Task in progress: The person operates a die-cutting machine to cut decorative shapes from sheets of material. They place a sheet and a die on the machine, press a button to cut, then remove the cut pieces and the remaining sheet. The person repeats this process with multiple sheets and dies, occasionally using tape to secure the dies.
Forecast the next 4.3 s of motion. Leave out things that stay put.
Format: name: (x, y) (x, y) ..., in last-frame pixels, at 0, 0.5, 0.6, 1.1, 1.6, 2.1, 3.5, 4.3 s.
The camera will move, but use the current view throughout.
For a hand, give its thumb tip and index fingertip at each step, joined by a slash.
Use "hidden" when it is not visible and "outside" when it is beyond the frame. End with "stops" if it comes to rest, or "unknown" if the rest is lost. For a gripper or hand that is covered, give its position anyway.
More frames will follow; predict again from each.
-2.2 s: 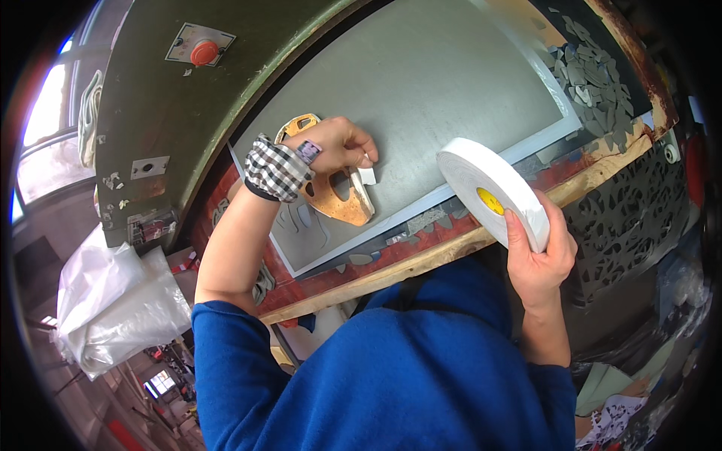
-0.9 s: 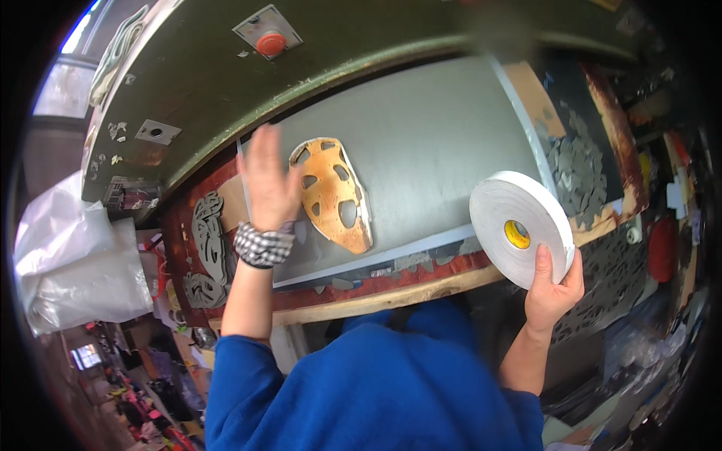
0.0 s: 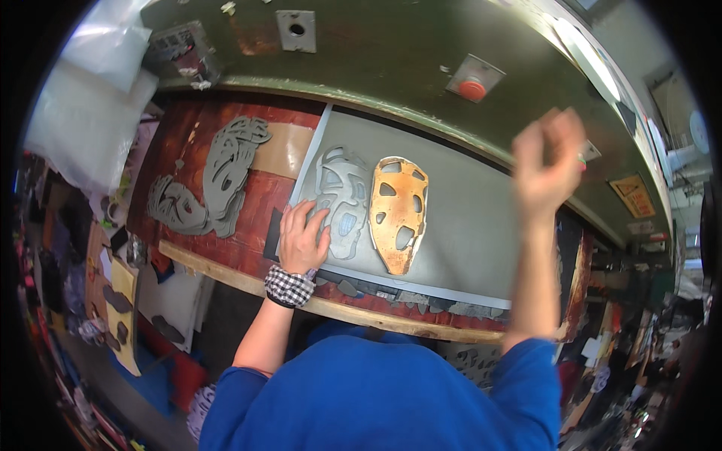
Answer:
yellow cutting die: (398, 212) (398, 199) (399, 200) (473, 223) (452, 214) (452, 208) (453, 173) (444, 220)
red wooden sliding press table: (361, 301) (361, 301) (361, 301) (361, 301) (361, 301) (361, 301) (389, 218) (387, 317)
grey cut-out shoe piece: hidden hidden hidden (405, 215) (412, 196) (393, 208) stops
left hand: (325, 229)/(324, 210) (328, 227)/(327, 210) (326, 227)/(326, 210) (324, 231)/(324, 213) (406, 224)/(406, 184) (363, 231)/(362, 217) (338, 182)/(339, 169) (398, 248)/(406, 223)
right hand: (518, 125)/(553, 110) (373, 240)/(415, 196) (378, 238)/(422, 194) (449, 254)/(496, 225) (428, 248)/(478, 216) (431, 242)/(477, 214) (469, 236)/(475, 229) (426, 252)/(477, 227)

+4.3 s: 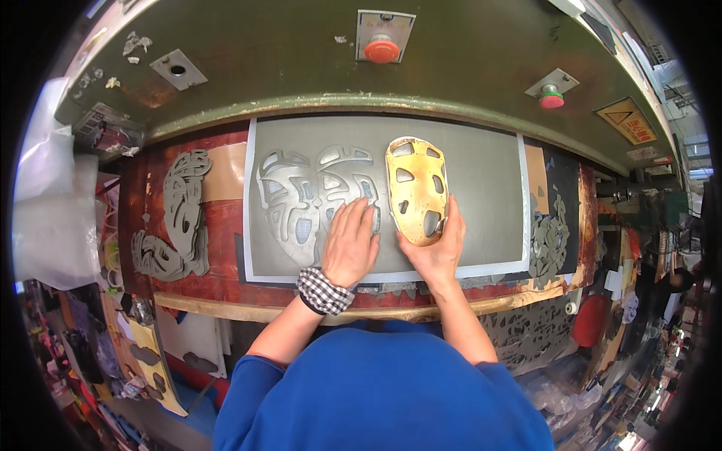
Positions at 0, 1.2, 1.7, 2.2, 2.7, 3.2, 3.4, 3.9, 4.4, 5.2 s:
yellow cutting die: (416, 189) (461, 221) (475, 231) (561, 263) (556, 279) (557, 279) (562, 277) (565, 303) (563, 320) (465, 177)
red wooden sliding press table: (372, 301) (372, 301) (372, 301) (372, 301) (372, 301) (372, 301) (372, 301) (372, 301) (372, 301) (390, 286)
grey cut-out shoe piece: hidden (452, 214) (452, 214) (452, 214) (537, 188) (426, 141) (311, 196) (287, 179) stops
left hand: (372, 236)/(371, 208) (393, 222)/(399, 206) (410, 228)/(414, 205) (401, 228)/(421, 206) (506, 209)/(517, 191) (380, 191)/(381, 181) (319, 231)/(316, 231) (308, 227)/(302, 222) (475, 202)/(478, 169) (373, 279)/(375, 267)
right hand: (403, 232)/(452, 194) (422, 263)/(464, 222) (449, 276)/(487, 239) (565, 298)/(567, 260) (570, 311)/(561, 274) (569, 304)/(551, 270) (575, 298)/(558, 266) (572, 330)/(563, 299) (560, 351)/(558, 317) (457, 228)/(490, 181)

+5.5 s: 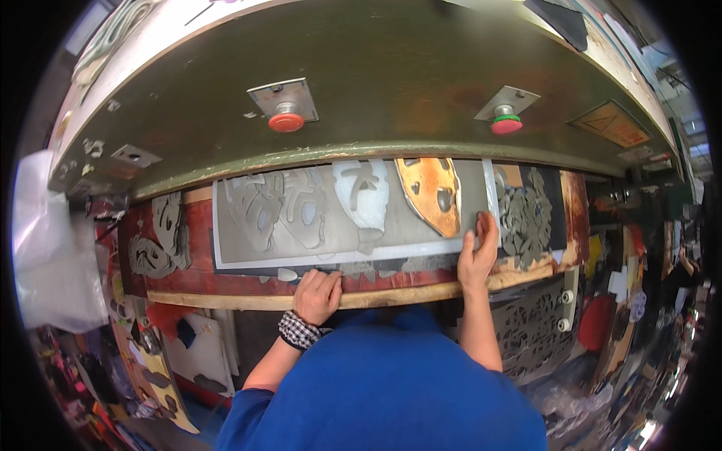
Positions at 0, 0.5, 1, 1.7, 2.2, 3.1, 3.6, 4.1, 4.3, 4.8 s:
yellow cutting die: (430, 192) (430, 192) (430, 192) (426, 207) (533, 258) (551, 299) (543, 281) (533, 306) stops
large grey material sheet: (355, 205) (355, 205) (355, 205) (355, 205) (355, 205) (355, 205) (355, 205) (355, 205) (373, 210) (372, 217)
red wooden sliding press table: (361, 285) (360, 221) (361, 213) (297, 337) stops
grey cut-out shoe piece: hidden hidden hidden hidden (506, 259) (397, 328) (213, 260) (261, 265) (265, 256) (270, 253)
left hand: (338, 280)/(338, 274) (329, 212)/(330, 207) (336, 224)/(333, 219) (247, 266)/(227, 260) (250, 298)/(234, 297) (375, 348)/(360, 357) (202, 297)/(223, 295) (261, 307)/(265, 288) (262, 303)/(280, 298) (273, 310)/(293, 300)
right hand: (468, 230)/(488, 212) (483, 107)/(550, 110) (425, 227)/(432, 213) (414, 247)/(440, 205) (523, 278)/(542, 257) (549, 308)/(556, 294) (529, 295)/(549, 283) (391, 323)/(385, 303) (388, 329)/(387, 310) (366, 327)/(367, 320)

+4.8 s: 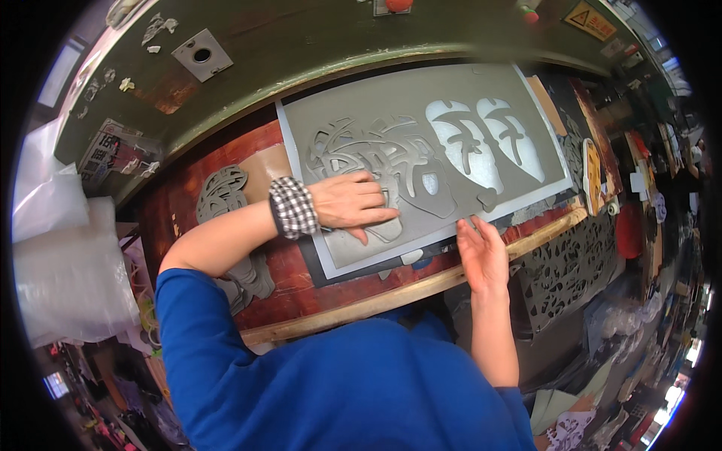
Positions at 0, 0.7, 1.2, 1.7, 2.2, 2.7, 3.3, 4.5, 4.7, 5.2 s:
large grey material sheet: (423, 152) (425, 154) (430, 157) (448, 164) (440, 153) (424, 151) stops
grey cut-out shoe piece: (355, 180) (365, 208) (295, 114) (334, 79) (413, 166) (204, 77) (229, 226) (163, 304) (155, 308) (126, 330)
grey cut-out shoe piece: (361, 163) (358, 191) hidden hidden hidden hidden hidden hidden hidden hidden
left hand: (373, 234)/(397, 210) (380, 245)/(407, 228) (266, 80)/(285, 90) (380, 117)/(398, 92) (435, 191)/(445, 169) (155, 56)/(170, 49) (184, 245)/(173, 201) (139, 327)/(134, 310) (133, 333)/(131, 319) (110, 342)/(106, 329)
right hand: (479, 220)/(471, 219) (455, 240)/(451, 253) (450, 239)/(446, 256) (455, 239)/(447, 236) (461, 231)/(440, 227) (445, 273)/(444, 284) (288, 262)/(286, 240) (268, 296)/(264, 294) (300, 277)/(294, 271) (345, 268)/(339, 266)

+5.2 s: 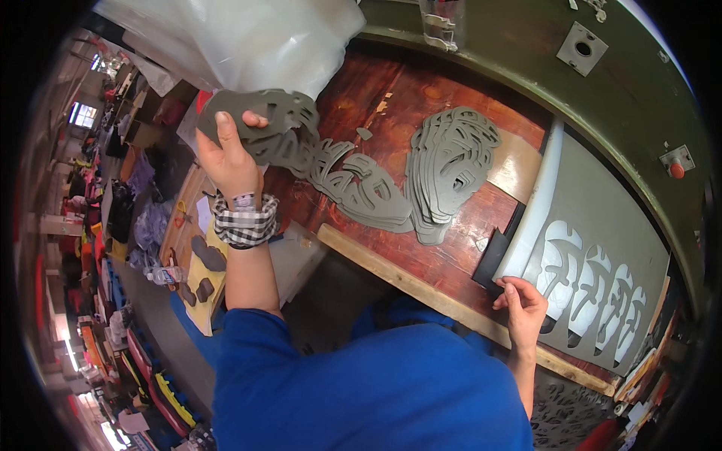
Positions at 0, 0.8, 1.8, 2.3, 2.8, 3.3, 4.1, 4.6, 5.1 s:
yellow cutting die: (640, 375) (640, 375) (640, 375) (644, 366) (637, 368) (641, 365) (640, 380) (646, 373) (593, 230)
large grey material sheet: (598, 254) (598, 254) (593, 279) (579, 280) (584, 274) stops
grey cut-out shoe piece: (262, 126) (459, 154) stops
left hand: (227, 117)/(234, 102) (428, 235)/(439, 221) (489, 294)/(485, 266) (522, 281)/(527, 271) (577, 350)/(592, 317) (611, 324)/(622, 308) (585, 298)/(587, 292) (509, 272)/(505, 254) (537, 249)/(525, 256)
right hand: (506, 285)/(502, 279) (580, 308)/(577, 302) (610, 375)/(609, 381) (620, 371)/(627, 371) (609, 379)/(626, 378) (617, 371)/(639, 370) (631, 398)/(633, 368) (626, 395)/(641, 377) (562, 275)/(598, 236)

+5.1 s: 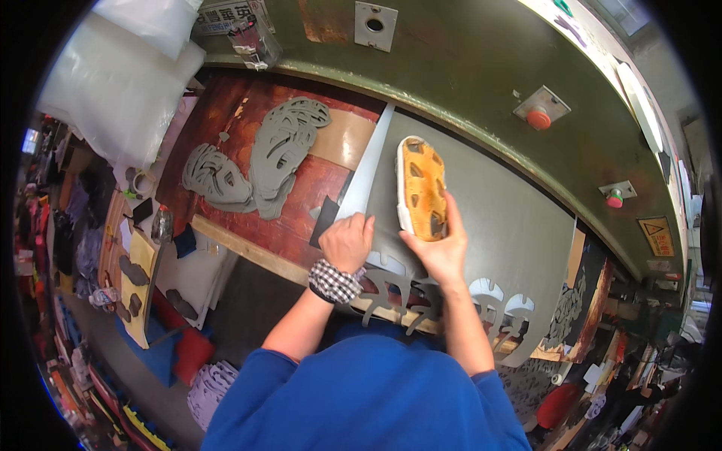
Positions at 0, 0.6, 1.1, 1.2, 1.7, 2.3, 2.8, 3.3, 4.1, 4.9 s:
yellow cutting die: (423, 189) (438, 144) (438, 144) (438, 144) (438, 144) (412, 170) (436, 203) (476, 215) (488, 218) (470, 180)
large grey material sheet: (468, 231) (468, 231) (468, 231) (468, 231) (483, 204) (482, 222) stops
red wooden sliding press table: (384, 293) (406, 248) (412, 197) (408, 199) (411, 200) (388, 294) (388, 294) (388, 294) (388, 294) (407, 234)
grey cut-out shoe piece: hidden hidden hidden hidden hidden hidden (415, 213) (396, 199) stops
left hand: (372, 220)/(360, 228) (381, 165)/(375, 172) (381, 159)/(372, 167) (381, 156)/(372, 164) (373, 167)/(368, 171) (373, 200)/(374, 184) (416, 189)/(415, 196) (375, 208)/(365, 184) (456, 284)/(455, 273) (366, 196)/(361, 190)
right hand: (404, 241)/(443, 197) (414, 267)/(430, 226) (600, 196)/(622, 220) (595, 199)/(621, 222) (568, 256)/(560, 263) (387, 218)/(425, 174) (437, 251)/(466, 205) (469, 265)/(505, 226) (478, 266)/(509, 236) (577, 201)/(610, 214)

